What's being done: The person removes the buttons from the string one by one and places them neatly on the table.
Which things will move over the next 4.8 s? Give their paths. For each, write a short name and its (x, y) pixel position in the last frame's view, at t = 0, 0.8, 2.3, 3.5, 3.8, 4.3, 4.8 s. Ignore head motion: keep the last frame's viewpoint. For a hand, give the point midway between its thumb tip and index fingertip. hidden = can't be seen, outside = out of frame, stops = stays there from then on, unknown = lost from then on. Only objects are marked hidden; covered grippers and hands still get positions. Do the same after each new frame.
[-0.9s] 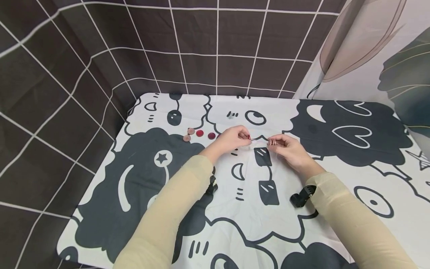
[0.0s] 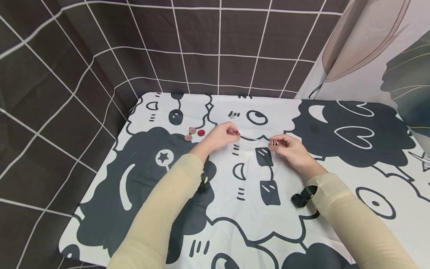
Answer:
red button: (238, 133) (228, 130) (205, 125) (198, 136) (198, 136) (198, 139) hidden
left hand: (242, 135) (232, 132) (209, 126) (201, 137) (201, 137) (200, 139) (203, 133)

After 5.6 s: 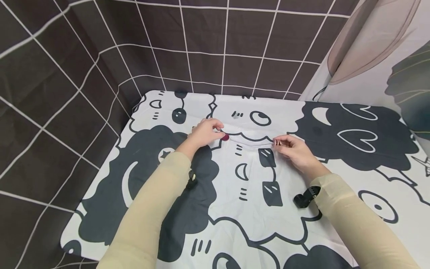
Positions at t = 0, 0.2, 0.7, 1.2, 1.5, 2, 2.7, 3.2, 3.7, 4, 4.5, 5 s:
dusty pink button: hidden hidden hidden hidden hidden hidden hidden (270, 141) (268, 139) (264, 139) (255, 137) (251, 135)
left hand: (226, 130) (232, 130) (250, 132) (259, 137) (264, 139) (272, 141) (275, 140) (275, 142) (271, 141) (268, 140) (259, 138) (256, 137)

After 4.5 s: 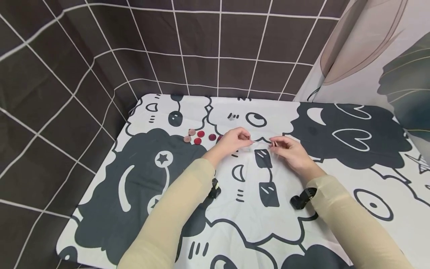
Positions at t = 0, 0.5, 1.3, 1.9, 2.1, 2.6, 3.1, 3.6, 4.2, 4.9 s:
dusty pink button: (251, 138) (247, 136) (236, 130) (230, 129) (227, 129) (222, 131) (218, 133) (215, 137) (210, 140) (209, 141)
left hand: (255, 139) (251, 138) (240, 132) (234, 130) (231, 130) (226, 131) (220, 133) (216, 137) (213, 141) (211, 143)

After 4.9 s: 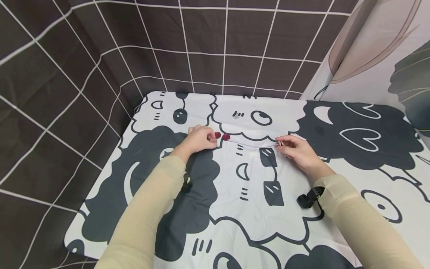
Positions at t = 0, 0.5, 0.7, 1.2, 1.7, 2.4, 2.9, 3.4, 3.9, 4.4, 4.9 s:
left hand: (216, 142) (218, 141) (219, 139) (225, 134) (237, 133) (245, 134) (251, 135) (257, 139) (264, 139) (271, 141) (275, 143)

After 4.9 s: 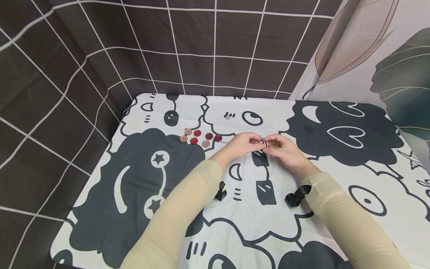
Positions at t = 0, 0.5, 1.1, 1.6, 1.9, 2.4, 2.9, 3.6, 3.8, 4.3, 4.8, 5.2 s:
thin string with threaded buttons: (265, 143) (266, 143) (267, 144) (268, 144) (269, 144) (271, 142) stops
pinkish brown button: hidden hidden (263, 141) (260, 140) (256, 140) (250, 138) (246, 138) (238, 136) (235, 135) (230, 135) (224, 134) (222, 134)
left hand: (266, 143) (268, 143) (267, 143) (263, 142) (260, 141) (253, 139) (250, 139) (241, 137) (239, 136) (233, 135) (227, 134) (225, 133)
right hand: (267, 146) (267, 146) (268, 146) (271, 145) (272, 146) (275, 143) stops

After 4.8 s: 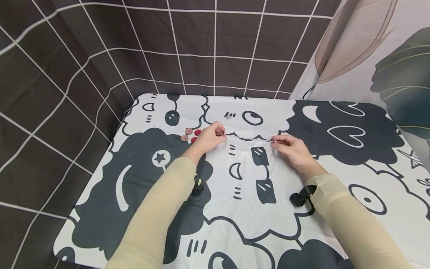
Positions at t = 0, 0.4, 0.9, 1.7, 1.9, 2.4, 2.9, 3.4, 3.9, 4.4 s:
pinkish brown button: (224, 133) (222, 133) (220, 134) (217, 136) (217, 136) (216, 139) (216, 142) (216, 143) hidden hidden
left hand: (227, 134) (225, 133) (223, 133) (219, 136) (219, 137) (219, 141) (219, 144) (218, 144) (221, 141) (229, 136)

